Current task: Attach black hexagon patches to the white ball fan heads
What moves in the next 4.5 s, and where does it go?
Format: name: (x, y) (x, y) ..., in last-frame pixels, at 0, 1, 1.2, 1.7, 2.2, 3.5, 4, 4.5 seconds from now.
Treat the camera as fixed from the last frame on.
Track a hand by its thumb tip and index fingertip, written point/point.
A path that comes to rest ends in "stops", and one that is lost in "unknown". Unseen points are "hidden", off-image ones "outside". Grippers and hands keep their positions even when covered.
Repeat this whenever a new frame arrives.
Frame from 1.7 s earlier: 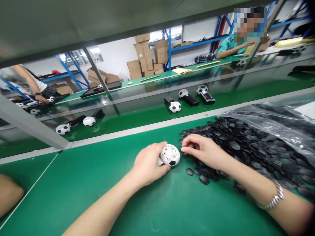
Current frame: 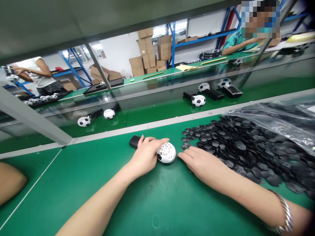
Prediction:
white ball fan with black handle: (166, 153) (169, 155) (170, 155) (171, 158) (170, 161) (171, 159) stops
black hexagon patch: hidden (174, 162) (173, 162) (173, 165) (165, 166) (165, 165) hidden hidden
left hand: (151, 155)/(170, 141) (178, 169)/(175, 144) (177, 169)/(176, 146) (179, 176)/(176, 148) (169, 175)/(182, 151) (182, 173)/(179, 151) (177, 170)/(181, 155) (182, 172)/(173, 149)
right hand: (188, 161)/(182, 162) (176, 159)/(175, 154) (174, 160)/(171, 148) (186, 147)/(182, 147) (187, 150)/(185, 152) (179, 163)/(180, 165) (175, 162)/(181, 162) (193, 156)/(190, 154)

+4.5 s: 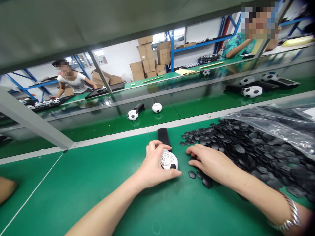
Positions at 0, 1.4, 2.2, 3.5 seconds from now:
black hexagon patch: (173, 167) (162, 167) hidden hidden
left hand: (182, 176)/(173, 152) (176, 175)/(175, 155) (171, 169)/(176, 159) (171, 170)/(175, 159)
right hand: (193, 160)/(190, 158) (178, 166)/(179, 168) (174, 164)/(175, 167) (173, 165)/(177, 168)

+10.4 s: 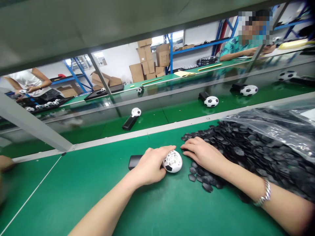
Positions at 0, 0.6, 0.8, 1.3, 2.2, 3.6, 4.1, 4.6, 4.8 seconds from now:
black hexagon patch: hidden (184, 155) (184, 159) (178, 167) (177, 165) (165, 171) (166, 168) stops
black hexagon patch: hidden hidden hidden hidden hidden (183, 156) (181, 161) (177, 167) (177, 166)
left hand: (161, 168)/(177, 149) (160, 162)/(175, 149) (163, 164)/(174, 146) (184, 175)/(175, 148) (181, 169)/(177, 150) (180, 186)/(183, 160) (178, 175)/(178, 151) (184, 176)/(179, 153) (180, 173)/(180, 153)
right hand: (185, 151)/(181, 150) (187, 153)/(183, 155) (186, 158)/(182, 159) (180, 164)/(178, 162) (179, 162)/(174, 153) (189, 153)/(182, 156) (185, 161)/(182, 163) (179, 167)/(180, 170) (178, 166)/(180, 167)

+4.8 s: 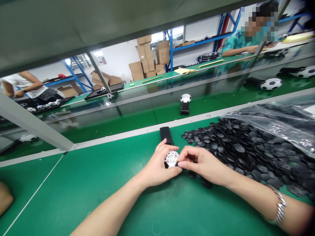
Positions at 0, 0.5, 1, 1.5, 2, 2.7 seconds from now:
black hexagon patch: (177, 164) (176, 164) (173, 164) (164, 160) stops
black hexagon patch: hidden hidden hidden hidden (178, 154) (175, 160)
left hand: (180, 171)/(180, 151) (179, 172)/(180, 152) (180, 172)/(174, 149) (175, 166)/(173, 148) (171, 169)/(176, 150) (170, 168)/(175, 149)
right hand: (178, 163)/(180, 164) (176, 162)/(182, 161) (192, 152)/(190, 154) (184, 156)/(180, 156) (184, 155)/(181, 158) (178, 159)/(176, 162)

